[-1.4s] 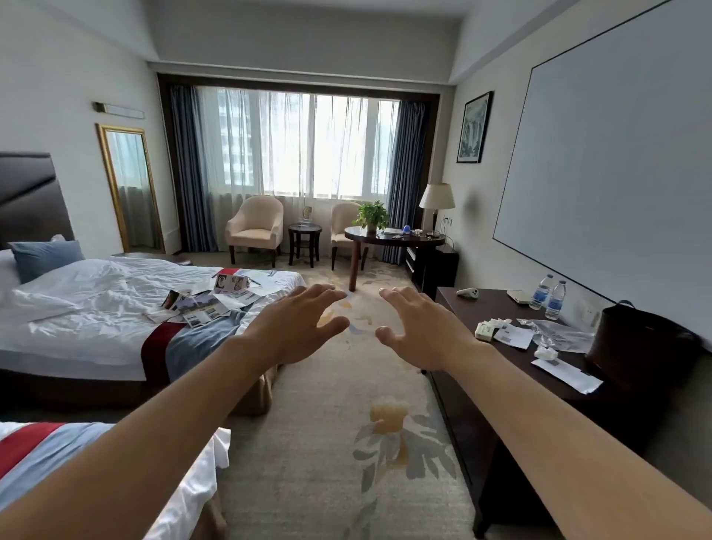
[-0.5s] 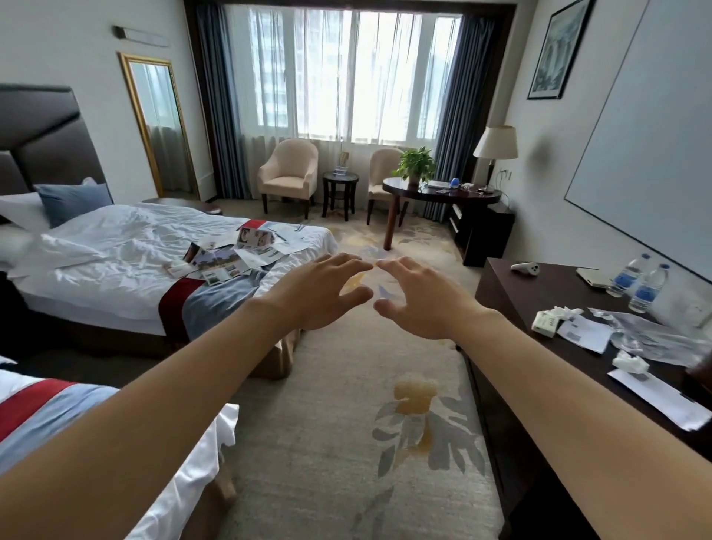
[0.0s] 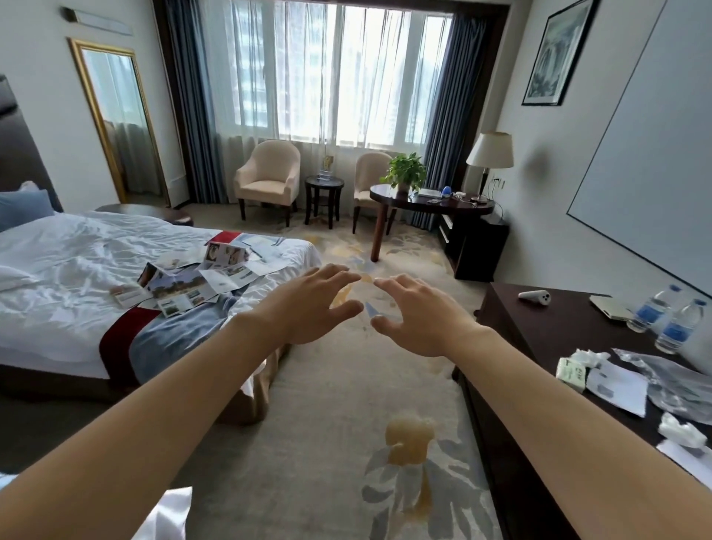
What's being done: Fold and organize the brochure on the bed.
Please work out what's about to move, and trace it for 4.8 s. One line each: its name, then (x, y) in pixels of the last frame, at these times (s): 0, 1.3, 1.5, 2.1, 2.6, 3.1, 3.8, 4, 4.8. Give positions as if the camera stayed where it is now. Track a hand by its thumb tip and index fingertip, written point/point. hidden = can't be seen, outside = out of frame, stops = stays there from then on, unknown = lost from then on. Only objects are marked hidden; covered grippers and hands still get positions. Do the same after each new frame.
brochure with horse statue cover: (182, 293) (182, 293) (182, 293) (182, 293) (182, 293) (182, 293) (182, 293) (229, 294) (231, 291)
left hand: (361, 302)/(361, 270) (306, 210)/(297, 203) (294, 205)/(284, 200) (250, 210)/(237, 209) (223, 216)/(210, 216) (208, 244)/(195, 247) (198, 270)/(193, 267) (195, 272)/(193, 268) (175, 276)/(172, 276)
right hand: (371, 315)/(375, 273) (315, 209)/(313, 199) (302, 205)/(298, 196) (256, 210)/(248, 205) (228, 215)/(219, 212) (220, 240)/(211, 240) (213, 264)/(204, 264) (208, 265)/(199, 266) (205, 267)/(199, 269)

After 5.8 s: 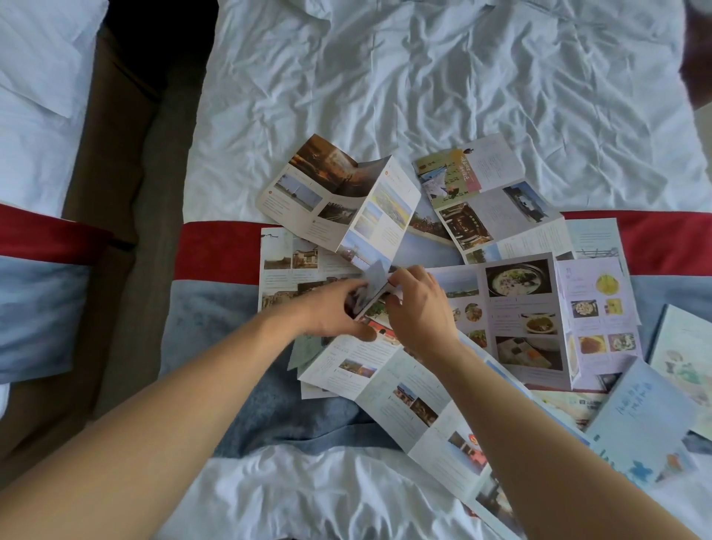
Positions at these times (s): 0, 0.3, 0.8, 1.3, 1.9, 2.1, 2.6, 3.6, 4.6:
brochure with horse statue cover: (412, 384) (403, 387) (417, 386) (415, 374) (391, 334) (388, 330) (376, 308) (407, 336) (234, 416)
left hand: (376, 335)/(373, 286) (363, 296)/(373, 280) (386, 339)/(383, 305) (377, 330)/(361, 298) (357, 297)/(362, 299) (357, 296)/(361, 297) (342, 292)/(344, 294) (398, 333)/(388, 307) (212, 420)/(214, 386)
right hand: (396, 296)/(391, 284) (394, 298)/(405, 261) (410, 315)/(434, 304) (421, 348)/(439, 319) (418, 299)/(435, 297) (415, 296)/(435, 293) (432, 296)/(420, 299) (425, 346)/(442, 310) (244, 429)/(251, 379)

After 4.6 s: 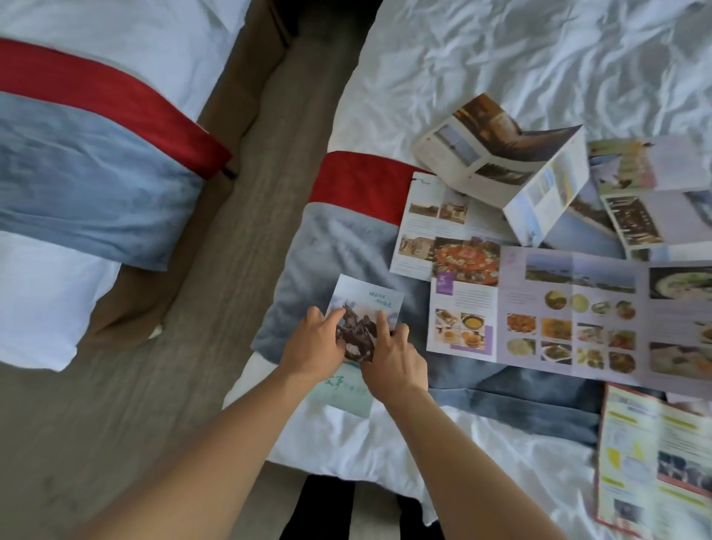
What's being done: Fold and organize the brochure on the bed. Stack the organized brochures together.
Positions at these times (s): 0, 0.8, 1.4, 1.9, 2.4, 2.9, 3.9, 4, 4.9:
food brochure with crab cover: (590, 315) (590, 315) (560, 322) (563, 329) (583, 326) (571, 328) (571, 323) (575, 325) (590, 334)
left hand: (338, 339)/(343, 309) (448, 319)/(449, 284) (479, 300)/(459, 283) (471, 273)/(456, 268) (550, 283)/(555, 283) (520, 304)/(510, 298) (569, 288)/(570, 289) (590, 294)/(588, 296) (614, 313)/(605, 307)
right hand: (367, 358)/(383, 311) (460, 336)/(484, 293) (560, 337)/(575, 301) (570, 324)/(580, 292) (617, 335)/(625, 303) (614, 346)/(619, 320) (697, 283)/(653, 287) (676, 294)/(667, 290) (651, 322)/(678, 311)

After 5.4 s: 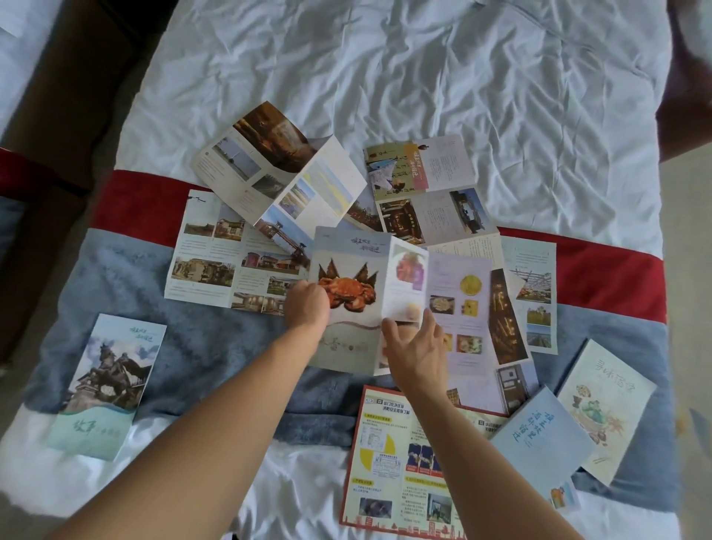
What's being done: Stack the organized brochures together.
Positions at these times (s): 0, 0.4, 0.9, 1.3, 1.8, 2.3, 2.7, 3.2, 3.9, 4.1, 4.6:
food brochure with crab cover: (373, 303) (381, 306) (405, 316) (388, 320) (378, 317) (318, 332) (211, 343) (122, 379) (116, 382) (119, 380) (110, 381)
left hand: (307, 290)/(320, 291) (355, 302)/(349, 282) (390, 344)/(386, 305) (358, 309)/(362, 297) (348, 325)/(357, 279) (282, 337)/(286, 291) (174, 350)/(184, 303) (96, 389)/(96, 347) (95, 398)/(93, 357) (97, 395)/(96, 355) (139, 371)/(154, 339)
right hand: (383, 319)/(423, 308) (383, 314)/(400, 300) (401, 350)/(436, 319) (395, 342)/(429, 320) (380, 343)/(412, 299) (321, 347)/(353, 300) (217, 361)/(244, 315) (132, 396)/(157, 346) (122, 406)/(144, 354) (125, 404)/(145, 352) (154, 376)/(182, 329)

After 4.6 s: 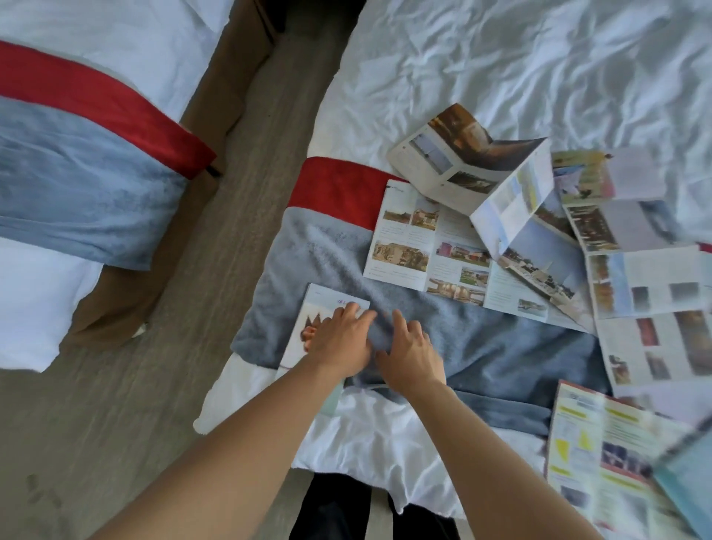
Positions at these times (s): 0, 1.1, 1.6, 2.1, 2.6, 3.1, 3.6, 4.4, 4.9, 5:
red safety brochure: (617, 462) (614, 463) (630, 469) (629, 467) (624, 447) (641, 435) (621, 445) (626, 449) (529, 411) (484, 397)
left hand: (366, 338)/(371, 311) (589, 430)/(574, 405) (596, 383)/(596, 388) (631, 446)/(595, 418) (600, 419)/(607, 428) (625, 406)/(633, 416) (624, 421)/(616, 407) (624, 450)/(627, 408) (516, 406)/(518, 366) (477, 393)/(480, 355)
right hand: (380, 345)/(399, 305) (666, 482)/(672, 449) (665, 480)/(664, 444) (690, 494)/(677, 459) (687, 469)/(684, 449) outside/(668, 423) (674, 461)/(665, 425) (680, 472)/(672, 413) (554, 424)/(557, 373) (509, 412)/(516, 364)

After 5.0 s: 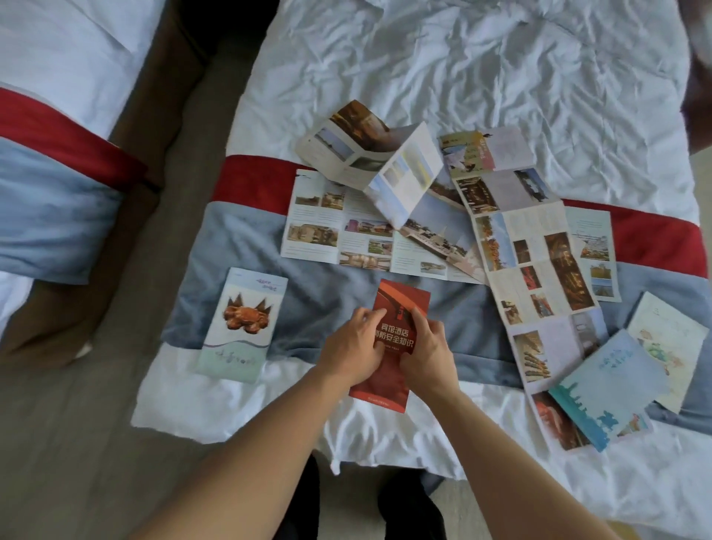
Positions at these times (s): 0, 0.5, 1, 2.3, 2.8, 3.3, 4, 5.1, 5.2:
red safety brochure: (389, 345) (256, 325) (251, 327) (254, 322) (249, 324) (249, 324) hidden hidden hidden
blue brochure with skyline cover: (609, 386) (609, 386) (609, 386) (609, 386) (609, 386) (609, 386) (609, 386) (620, 358) (616, 355)
left hand: (379, 340)/(382, 307) (238, 320)/(245, 292) (227, 322)/(240, 298) (261, 323)/(265, 300) (371, 335)/(370, 313) (533, 380)/(528, 350) (621, 368)/(615, 344) (641, 380)/(628, 318) (632, 376)/(625, 315)
right hand: (404, 350)/(410, 310) (260, 328)/(267, 295) (252, 329)/(263, 297) (273, 333)/(278, 306) (382, 339)/(392, 318) (546, 382)/(559, 359) (649, 392)/(661, 377) (664, 360)/(672, 351) (656, 357)/(664, 348)

